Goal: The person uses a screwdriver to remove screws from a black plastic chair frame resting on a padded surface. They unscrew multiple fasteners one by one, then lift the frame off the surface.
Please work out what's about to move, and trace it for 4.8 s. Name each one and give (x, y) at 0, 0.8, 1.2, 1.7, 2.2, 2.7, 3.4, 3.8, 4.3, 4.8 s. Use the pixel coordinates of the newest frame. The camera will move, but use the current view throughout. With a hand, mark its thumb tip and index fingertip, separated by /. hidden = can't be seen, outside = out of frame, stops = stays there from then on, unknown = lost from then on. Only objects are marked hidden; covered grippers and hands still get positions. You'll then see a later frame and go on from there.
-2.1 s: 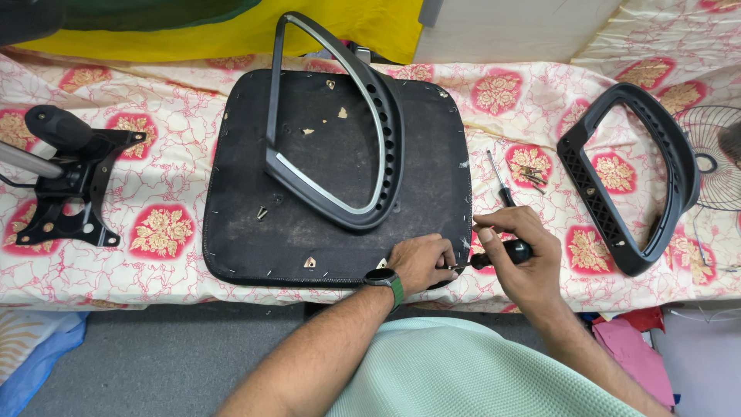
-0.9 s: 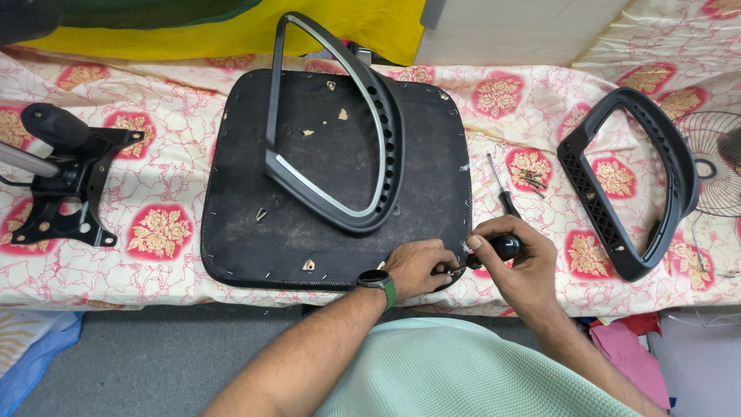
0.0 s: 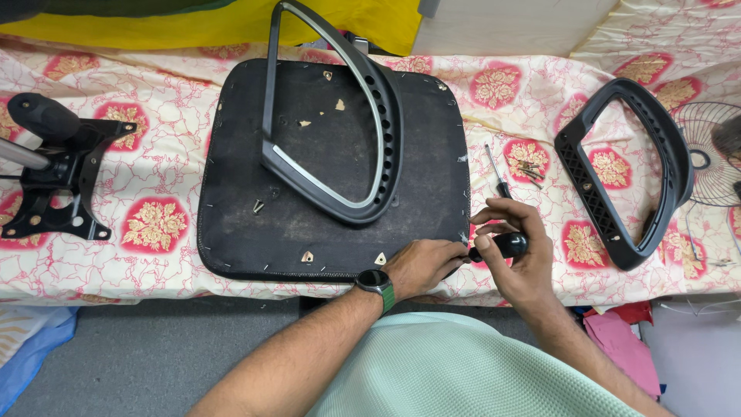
right hand: (483, 234)/(493, 205) (476, 237)/(493, 202) (485, 231)/(496, 200) (481, 232)/(491, 203) (478, 236)/(489, 204) (480, 232)/(491, 214) (482, 225)/(490, 223) (484, 223)/(492, 222) stops

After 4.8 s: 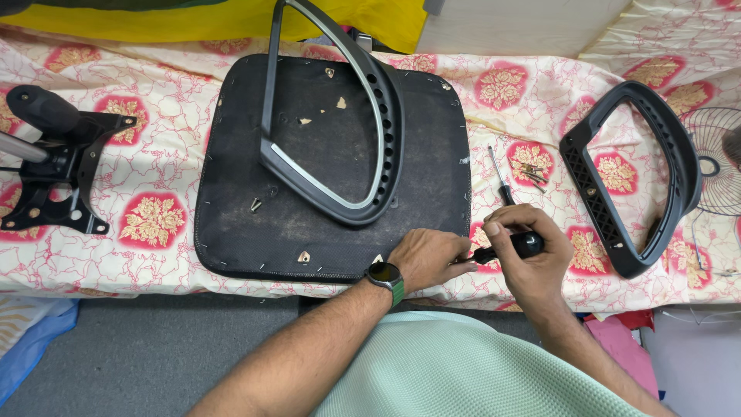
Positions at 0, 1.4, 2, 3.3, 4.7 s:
screwdriver with glossy black handle: (502, 250) (499, 237) (510, 226) (506, 220) (481, 233)
left hand: (471, 270)/(458, 261) (450, 273)/(454, 260) (447, 272)/(450, 258) (446, 268)/(442, 255) (442, 270)/(443, 263)
right hand: (489, 225)/(497, 224) (494, 216)/(504, 195) (513, 201)/(527, 180) (508, 193)/(521, 175) (478, 195)/(475, 189)

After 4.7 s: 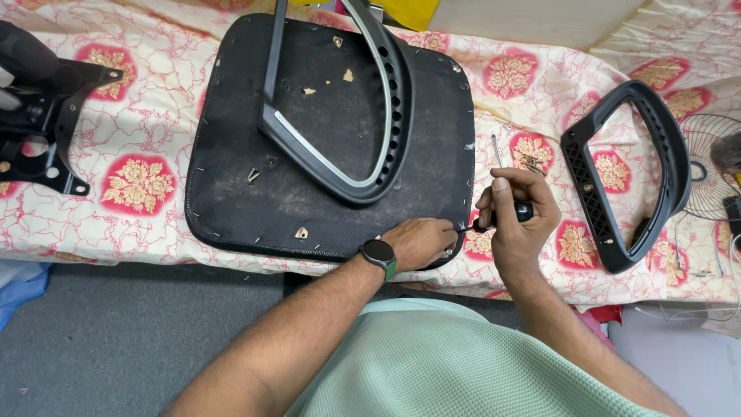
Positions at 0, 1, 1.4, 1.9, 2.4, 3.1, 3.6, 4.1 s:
left hand: (444, 254)/(445, 247) (442, 262)/(447, 244) (446, 258)/(447, 253) (447, 251)/(450, 244) (452, 258)/(455, 242) (457, 251)/(452, 243) (446, 255)/(463, 249) (451, 258)/(460, 243)
right hand: (498, 179)/(494, 173) (500, 181)/(496, 173) (499, 178)/(497, 172) (504, 181)/(501, 174) (509, 180)/(504, 173) (508, 178)/(505, 171) (512, 179)/(508, 172) (516, 180)/(512, 172)

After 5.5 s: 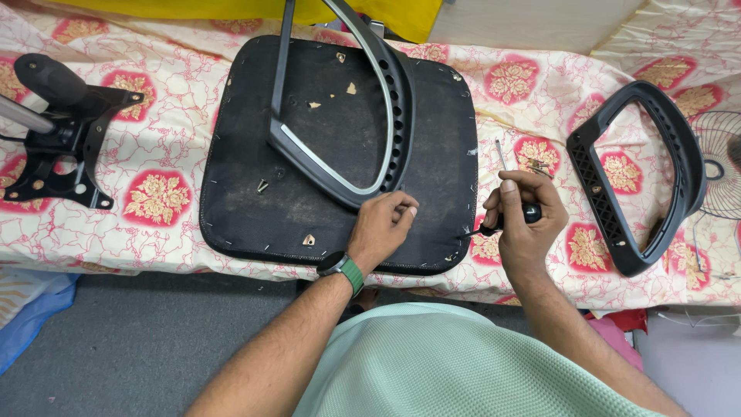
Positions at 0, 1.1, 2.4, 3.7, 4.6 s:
black armrest frame with silver trim: (396, 112) (393, 108) (454, 167) (306, 331) (385, 322)
screwdriver with glossy black handle: (501, 222) (502, 216) (528, 216) (469, 308) (507, 393)
left hand: (412, 211)/(414, 207) (290, 108)/(251, 129) (360, 136)/(336, 99) (254, 307)/(242, 249) (284, 236)/(294, 254)
right hand: (508, 182)/(503, 176) (507, 176)/(503, 172) (557, 122)/(539, 134) (440, 303)/(448, 293) (494, 323)/(499, 321)

